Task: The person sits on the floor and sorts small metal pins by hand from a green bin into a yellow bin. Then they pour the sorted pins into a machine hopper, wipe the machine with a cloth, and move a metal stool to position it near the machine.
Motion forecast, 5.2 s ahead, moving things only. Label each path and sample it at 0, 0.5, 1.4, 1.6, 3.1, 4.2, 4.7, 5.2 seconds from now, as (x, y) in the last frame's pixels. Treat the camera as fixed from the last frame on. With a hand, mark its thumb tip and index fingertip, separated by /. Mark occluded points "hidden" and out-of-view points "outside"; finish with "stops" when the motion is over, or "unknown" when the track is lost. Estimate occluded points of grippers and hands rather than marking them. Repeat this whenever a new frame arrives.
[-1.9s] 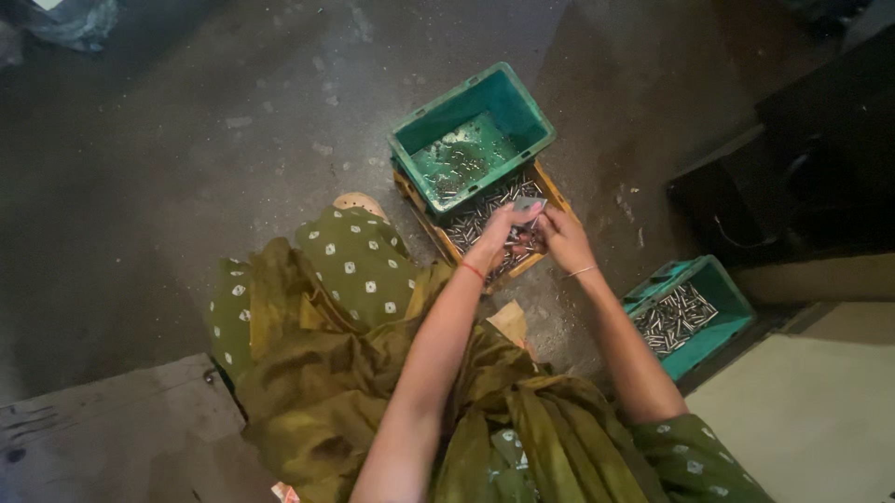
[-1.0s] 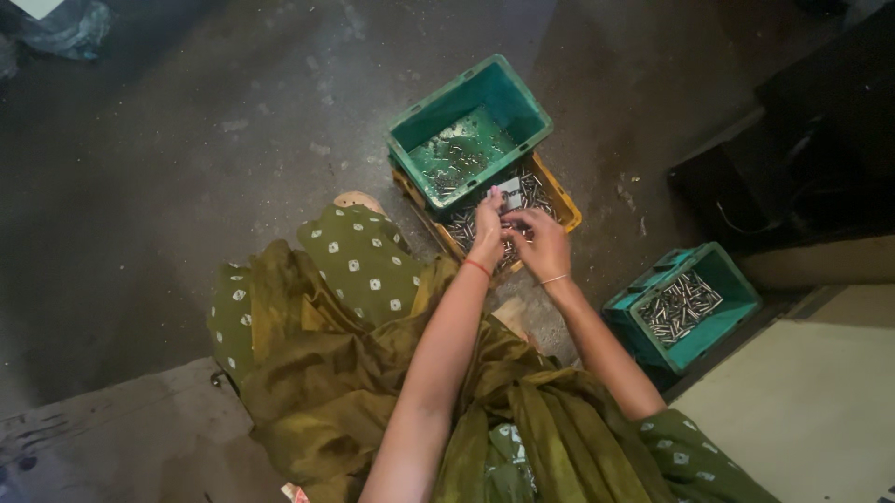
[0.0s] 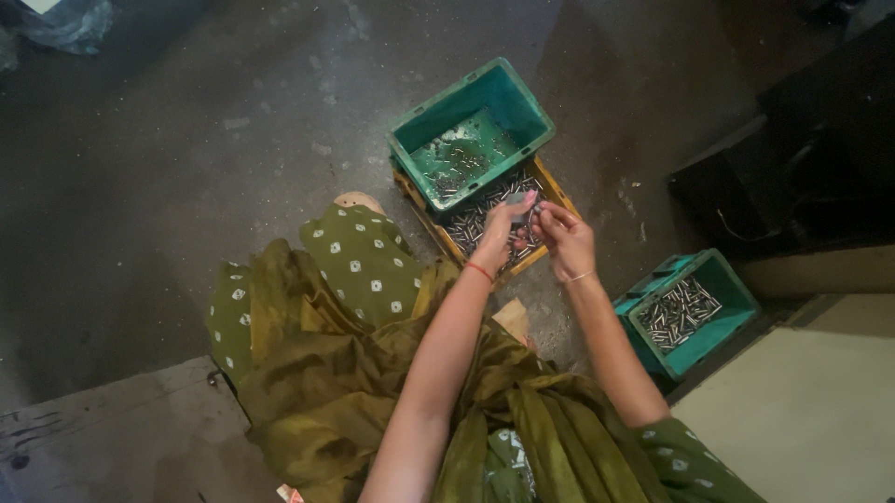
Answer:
slotted metal gauge plate: (522, 207) (533, 210) (498, 199) (507, 192) (523, 196) (540, 207) (541, 214) (495, 206)
left hand: (531, 197)/(529, 204) (531, 193)/(542, 211) (480, 173)/(500, 187) (498, 175)/(509, 185) (533, 189)/(533, 194) (543, 202)/(547, 211) (540, 196)/(545, 203) (483, 175)/(497, 190)
right hand: (541, 207)/(540, 197) (537, 214)/(529, 209) (518, 230)/(523, 218) (504, 230)/(514, 217) (539, 218)/(541, 196) (546, 210)/(535, 217) (564, 207)/(555, 229) (588, 206)/(566, 232)

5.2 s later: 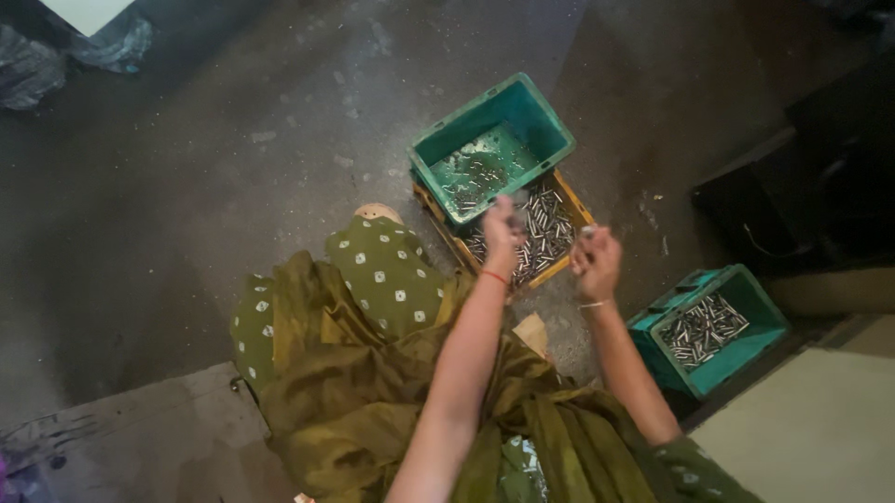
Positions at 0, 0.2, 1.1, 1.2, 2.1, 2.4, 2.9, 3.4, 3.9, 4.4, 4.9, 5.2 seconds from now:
slotted metal gauge plate: (513, 218) (496, 205) (525, 214) (528, 213) (537, 214) (542, 215) (513, 201) (528, 210) (532, 213) (539, 218) (522, 201) (528, 209)
left hand: (502, 186)/(516, 202) (475, 178)/(495, 189) (515, 188)/(529, 196) (518, 187)/(532, 193) (534, 192)/(543, 203) (543, 196)/(549, 209) (498, 189)/(508, 180) (520, 185)/(550, 195) (525, 187)/(546, 195) (534, 187)/(548, 198) (510, 188)/(531, 192) (517, 187)/(536, 186)
right hand: (608, 219)/(585, 245) (558, 231)/(564, 218) (556, 214)/(550, 199) (557, 209)/(555, 197) (552, 218)/(548, 211) (551, 217)/(551, 214) (545, 229)/(554, 210) (529, 232)/(534, 199) (551, 215)/(550, 203) (547, 218)/(544, 208) (534, 217)/(546, 202) (552, 216)/(547, 204)

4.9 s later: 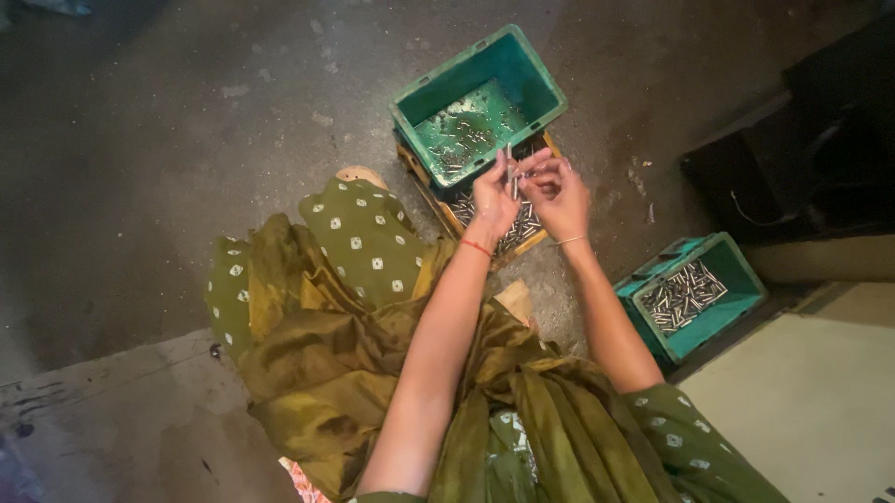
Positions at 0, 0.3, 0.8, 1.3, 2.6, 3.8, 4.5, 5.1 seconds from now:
slotted metal gauge plate: (510, 166) (516, 175) (524, 183) (498, 161) (504, 167) (524, 178) (542, 190) hidden
left hand: (499, 152)/(519, 157) (506, 151)/(525, 151) (523, 157)/(534, 166) (481, 144)/(498, 145) (487, 146)/(509, 146) (513, 156)/(533, 157) (537, 164)/(550, 175) (561, 237)/(544, 233)
right hand: (522, 183)/(534, 168) (540, 181)/(536, 170) (535, 189)/(538, 183) (547, 189)/(553, 176) (509, 221)/(510, 206) (540, 182)/(540, 171) (553, 204)/(550, 194) (522, 154)/(523, 145)

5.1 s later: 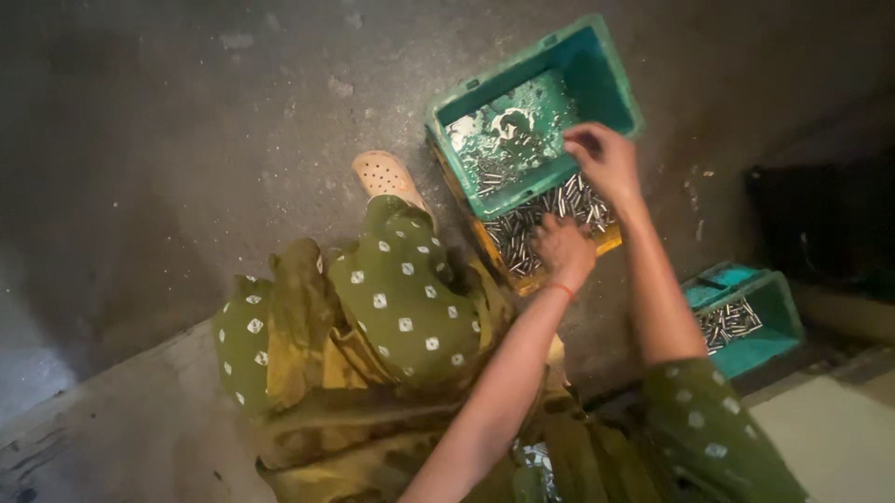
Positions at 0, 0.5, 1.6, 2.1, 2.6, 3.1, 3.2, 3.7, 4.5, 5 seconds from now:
slotted metal gauge plate: hidden hidden hidden hidden (559, 162) (553, 151) (552, 154) (560, 174) (568, 183) (561, 173)
handful of small metal pins: (491, 182) hidden (497, 206) (523, 166) (590, 195) (547, 191) (543, 182) (544, 192) (549, 198) (543, 191)
left hand: (592, 235)/(573, 227) (632, 261)/(607, 245) (657, 279)/(626, 250) (638, 255)/(619, 242) (542, 156)/(560, 153) (532, 136)/(553, 148) (531, 141)/(554, 154) (554, 143)/(554, 167) (567, 151)/(562, 178) (553, 138)/(556, 165)
right hand: (566, 146)/(568, 134) (490, 180)/(489, 177) (480, 217)/(482, 229) (506, 158)/(497, 144) (605, 177)/(591, 162) (576, 197)/(584, 153) (595, 191)/(602, 150) (588, 194)/(587, 175) (582, 198)/(595, 191) (586, 200)/(595, 191)

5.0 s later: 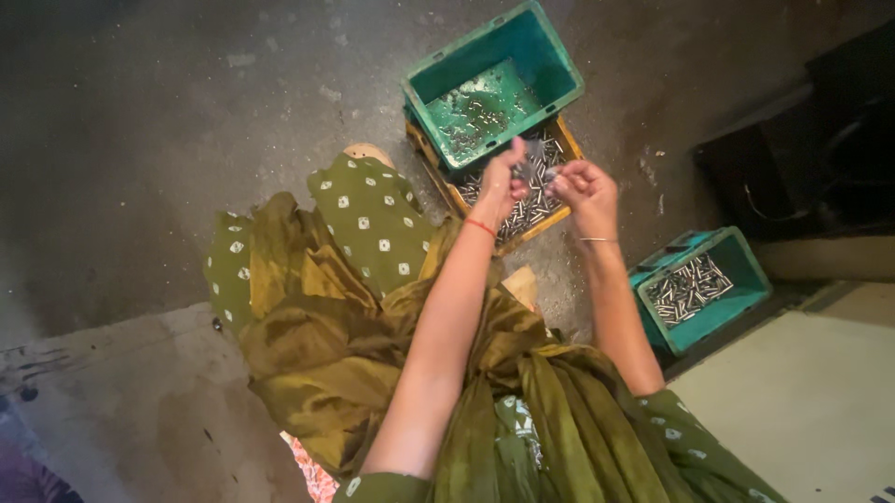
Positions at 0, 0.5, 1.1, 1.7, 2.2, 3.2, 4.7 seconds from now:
slotted metal gauge plate: (530, 159) (539, 147) (538, 169) (524, 143) (531, 156) (535, 178) (535, 145)
left hand: (519, 128)/(524, 153) (521, 132)/(543, 143) (536, 144)/(550, 153) (504, 129)/(523, 139) (523, 131)/(543, 143) (542, 162)/(546, 171) (513, 117)/(530, 131)
right hand: (553, 176)/(560, 165) (522, 182)/(535, 175) (548, 172)/(548, 160) (544, 188)/(559, 167) (553, 174)/(552, 161) (548, 191)/(545, 189) (513, 220)/(505, 166)

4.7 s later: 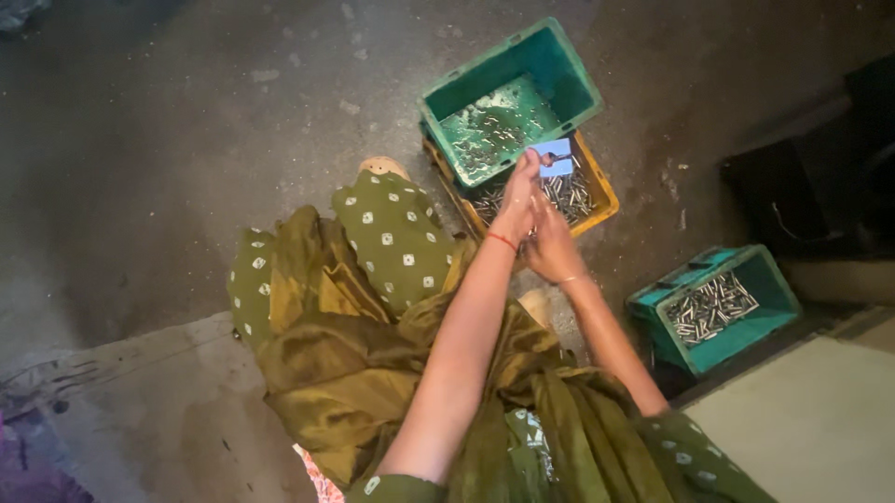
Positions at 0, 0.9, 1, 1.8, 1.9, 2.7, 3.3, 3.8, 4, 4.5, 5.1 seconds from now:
green plastic bin: (510, 102) (510, 102) (510, 102) (510, 102) (510, 102) (537, 139) (538, 154) (748, 74) (780, 56) outside hidden
slotted metal gauge plate: (552, 158) (550, 204) (553, 205) (552, 177) (555, 168) (314, 164) (244, 231) outside outside outside outside
left hand: (530, 130)/(547, 144) (555, 209)/(552, 199) (556, 210)/(553, 203) (547, 161)/(548, 173) (543, 144)/(551, 157) (287, 174)/(309, 165) (232, 237)/(241, 231) outside outside outside outside
right hand: (529, 233)/(522, 179) (536, 210)/(549, 170) (539, 207)/(541, 183) (531, 215)/(534, 202) (530, 212)/(532, 200) (558, 160)/(599, 163) (561, 189)/(569, 205) (735, 123)/(721, 145) (778, 103)/(755, 130) outside unknown

